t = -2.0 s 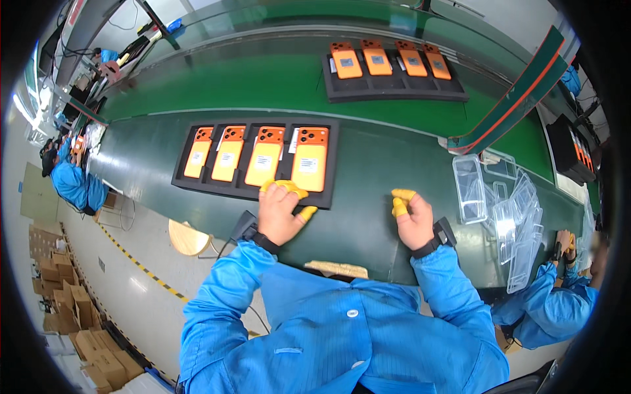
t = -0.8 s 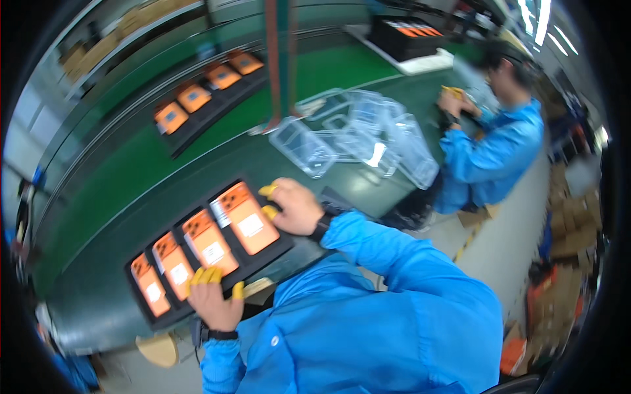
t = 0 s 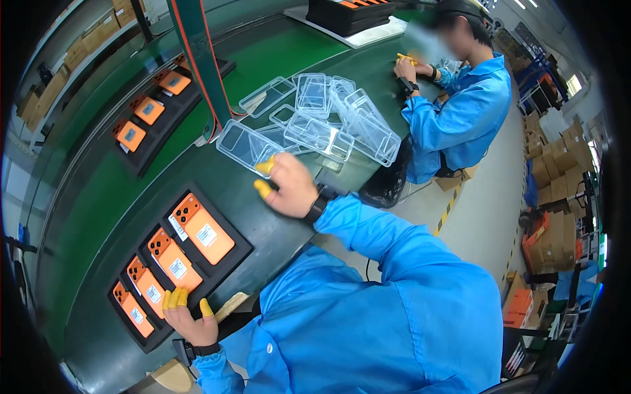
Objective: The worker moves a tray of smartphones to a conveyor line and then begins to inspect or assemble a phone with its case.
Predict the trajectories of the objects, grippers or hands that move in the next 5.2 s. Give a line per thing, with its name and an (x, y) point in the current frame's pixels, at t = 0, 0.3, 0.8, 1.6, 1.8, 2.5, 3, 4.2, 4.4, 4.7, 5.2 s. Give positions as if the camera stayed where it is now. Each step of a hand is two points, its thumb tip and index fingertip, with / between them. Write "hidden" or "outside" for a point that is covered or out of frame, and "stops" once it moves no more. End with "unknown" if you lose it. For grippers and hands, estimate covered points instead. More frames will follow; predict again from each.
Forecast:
black foam tray of orange phones: (177, 266) (178, 268) (176, 266) (164, 255) stops
orange smartphone: (203, 229) (201, 231) (199, 232) (192, 221) (194, 224) (190, 241) (190, 241) (201, 199) (196, 217) (224, 318) (227, 331)
clear phone case: (249, 149) (244, 149) (251, 145) (238, 250) (254, 283) (212, 311) (234, 325) (228, 314) (228, 316) (238, 313) (234, 322)
left hand: (202, 301)/(184, 292) (199, 303)/(183, 296) (199, 299)/(184, 291) (196, 280)/(184, 275) (195, 282)/(183, 278) (227, 322)/(223, 295) (211, 343)/(216, 327) (216, 337)/(217, 327) (219, 338)/(216, 327) (218, 336)/(212, 323) (227, 342)/(215, 325)
right hand: (258, 189)/(259, 173) (257, 180)/(263, 144) (265, 165)/(272, 133) (279, 261)/(259, 226) (292, 283)/(265, 258) (246, 290)/(222, 259) (251, 308)/(239, 301) (200, 188)/(202, 175) (205, 198)/(195, 192) (227, 289)/(217, 292) (231, 302)/(219, 307)

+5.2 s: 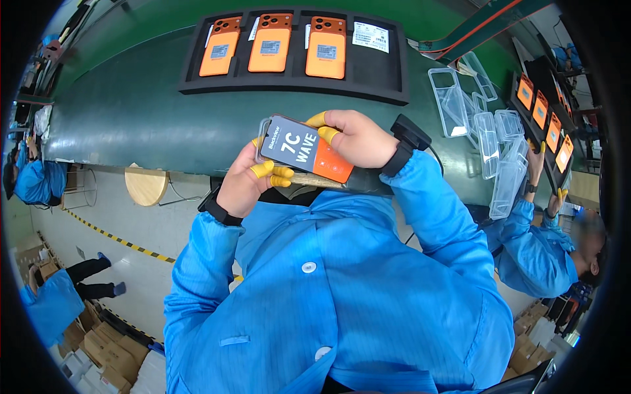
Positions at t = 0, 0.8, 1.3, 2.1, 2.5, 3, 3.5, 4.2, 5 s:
orange smartphone: (307, 150) (305, 153) (306, 152) (335, 188) (334, 187) (332, 180) (322, 180) (333, 170) (347, 164)
clear phone case: (301, 154) (302, 154) (304, 152) (324, 189) (322, 187) (317, 179) (305, 178) (312, 169) (333, 162)
left hand: (271, 160)/(276, 138) (275, 161)/(282, 140) (271, 152)/(282, 142) (293, 172)/(303, 158) (302, 176)/(312, 164) (318, 200)/(324, 177) (299, 200)/(307, 178) (321, 199)/(332, 182) (280, 169)/(302, 164)
right hand: (329, 136)/(310, 128) (325, 137)/(309, 132) (323, 143)/(323, 128) (318, 163)/(315, 161) (334, 182)/(330, 181) (341, 181)/(334, 187) (354, 190)/(345, 201) (354, 204)/(333, 200) (370, 198)/(355, 196)

